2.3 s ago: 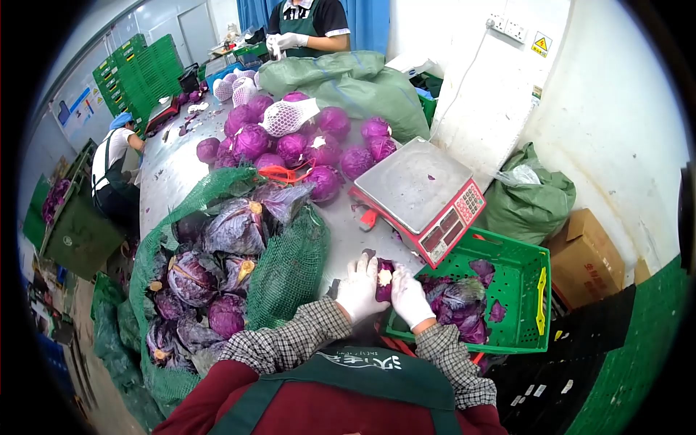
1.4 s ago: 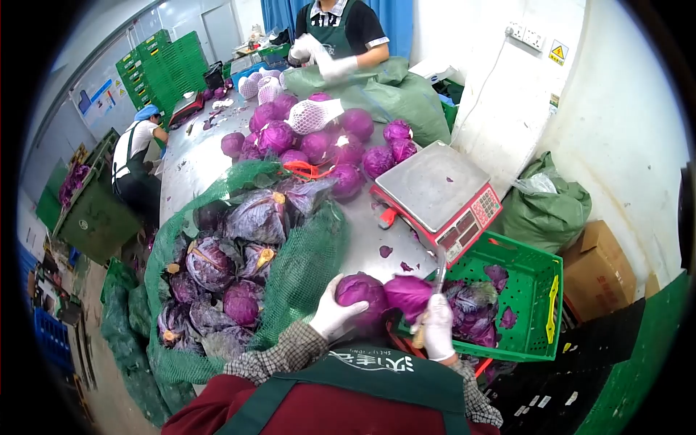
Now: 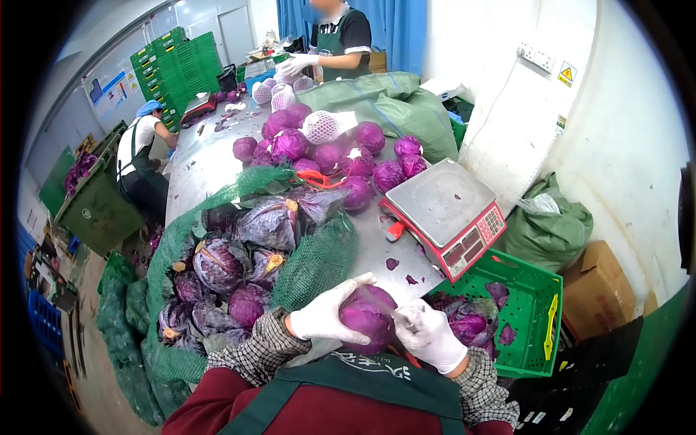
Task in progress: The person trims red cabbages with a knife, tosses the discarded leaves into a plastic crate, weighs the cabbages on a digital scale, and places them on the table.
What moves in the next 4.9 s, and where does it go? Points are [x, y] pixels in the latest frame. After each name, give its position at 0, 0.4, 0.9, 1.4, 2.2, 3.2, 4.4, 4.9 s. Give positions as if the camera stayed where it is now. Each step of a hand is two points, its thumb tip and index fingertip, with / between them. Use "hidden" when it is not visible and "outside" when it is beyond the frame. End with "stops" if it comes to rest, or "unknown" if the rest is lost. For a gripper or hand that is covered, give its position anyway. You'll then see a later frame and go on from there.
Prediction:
trimmed red cabbage: [368, 318] [376, 316] [358, 292] [354, 290] [366, 253] [426, 177] [425, 175] [398, 261]
curved knife with wooden handle: hidden [418, 306] [482, 284] [375, 309] [471, 285] [410, 308] hidden [480, 335]
left hand: [366, 343]/[371, 277] [371, 344]/[374, 275] [353, 306]/[339, 256] [351, 288]/[337, 261] [344, 237]/[363, 234] [431, 183]/[411, 155] [437, 177]/[418, 156] [407, 262]/[396, 231]
right hand: [395, 325]/[396, 312] [406, 304]/[408, 300] [462, 298]/[464, 288] [370, 314]/[365, 291] [454, 297]/[459, 286] [402, 328]/[399, 319] [411, 336]/[409, 325] [469, 342]/[470, 337]

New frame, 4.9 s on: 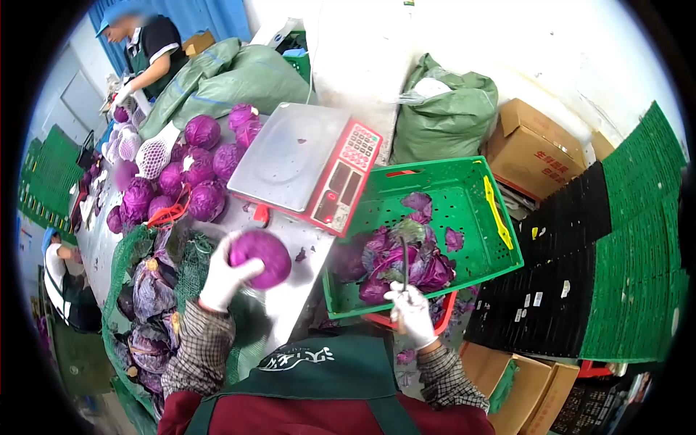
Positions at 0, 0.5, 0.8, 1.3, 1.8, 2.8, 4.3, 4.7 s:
trimmed red cabbage: [260, 259] [273, 265] stops
curved knife with wooden handle: [405, 281] [459, 247] [468, 239] [488, 223] [427, 244] [362, 281] [313, 288] [273, 285]
torn purple cabbage leaf: hidden hidden hidden [477, 193] outside stops
large smooth purple cabbage leaf: hidden hidden hidden hidden hidden hidden [284, 315] [244, 298]
left hand: [258, 263]/[239, 231] [281, 284]/[249, 250] [288, 281]/[252, 250] [289, 279]/[253, 244] [255, 299]/[222, 276] [261, 338]/[235, 319] [258, 296]/[278, 279] [232, 320]/[252, 294]
right hand: [395, 294]/[394, 287] [451, 250]/[453, 249] [442, 267]/[444, 269] [476, 238]/[480, 234] [412, 254]/[411, 245] [373, 285]/[368, 279] [309, 310]/[303, 300] [263, 298]/[262, 286]

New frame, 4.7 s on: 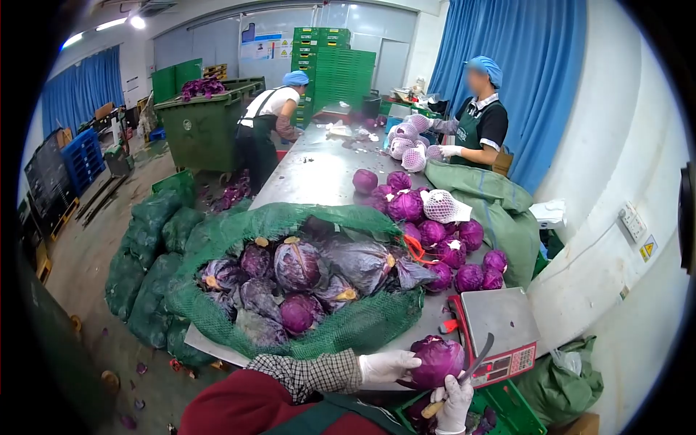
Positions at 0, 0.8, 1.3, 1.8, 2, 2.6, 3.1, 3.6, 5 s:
trimmed red cabbage: [433, 355] [433, 355] [433, 355] [433, 355] [433, 355] [433, 355] [433, 355] [433, 355] [420, 376]
curved knife with wooden handle: [461, 377] [420, 382] [444, 366] [447, 363] [442, 369] outside [482, 394] [460, 387] [486, 395]
large smooth purple cabbage leaf: [436, 362] [397, 331] [403, 352] [427, 359] [428, 361] [464, 387] [450, 383] [459, 376] [463, 382]
left hand: [417, 361]/[433, 363] [390, 324]/[405, 319] [401, 334]/[416, 335] [410, 373]/[426, 342] [415, 359]/[424, 348] [459, 376]/[465, 368] [433, 374]/[461, 374] [447, 370]/[456, 361] [412, 392]/[429, 354]
right hand: [448, 376]/[453, 370] [401, 393]/[403, 384] [426, 372]/[426, 367] [426, 364]/[426, 366] [421, 375]/[422, 371] outside [467, 397]/[463, 394] [449, 393]/[454, 390] [470, 394]/[472, 398]

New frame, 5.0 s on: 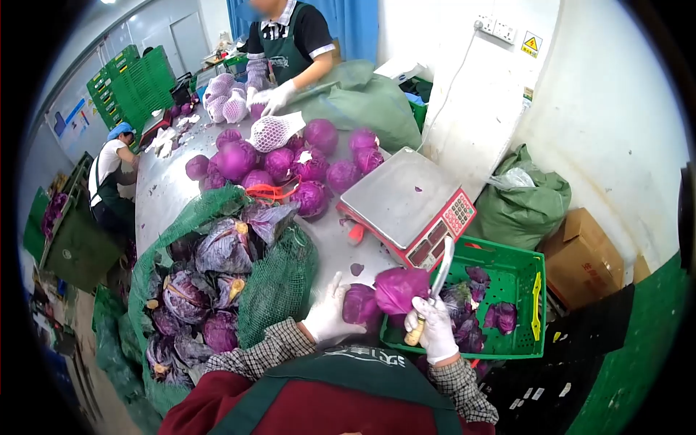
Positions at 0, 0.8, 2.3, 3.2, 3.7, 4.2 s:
trimmed red cabbage: [360, 307] [356, 311] [398, 194] [396, 187] stops
curved knife with wooden handle: [435, 289] [386, 309] [452, 208] [468, 279] [354, 262] [333, 273]
large smooth purple cabbage leaf: [401, 289] [357, 308] [398, 191] [396, 183] stops
left hand: [363, 330]/[348, 283] [355, 338]/[344, 288] [394, 181]/[382, 169] [388, 171]/[376, 160] [367, 184]/[350, 158] [276, 205]/[260, 183]
right hand: [416, 300]/[423, 300] [372, 319]/[375, 318] [451, 203]/[442, 206] [465, 278]/[460, 272] [363, 287]/[366, 269] [339, 240]/[335, 223]

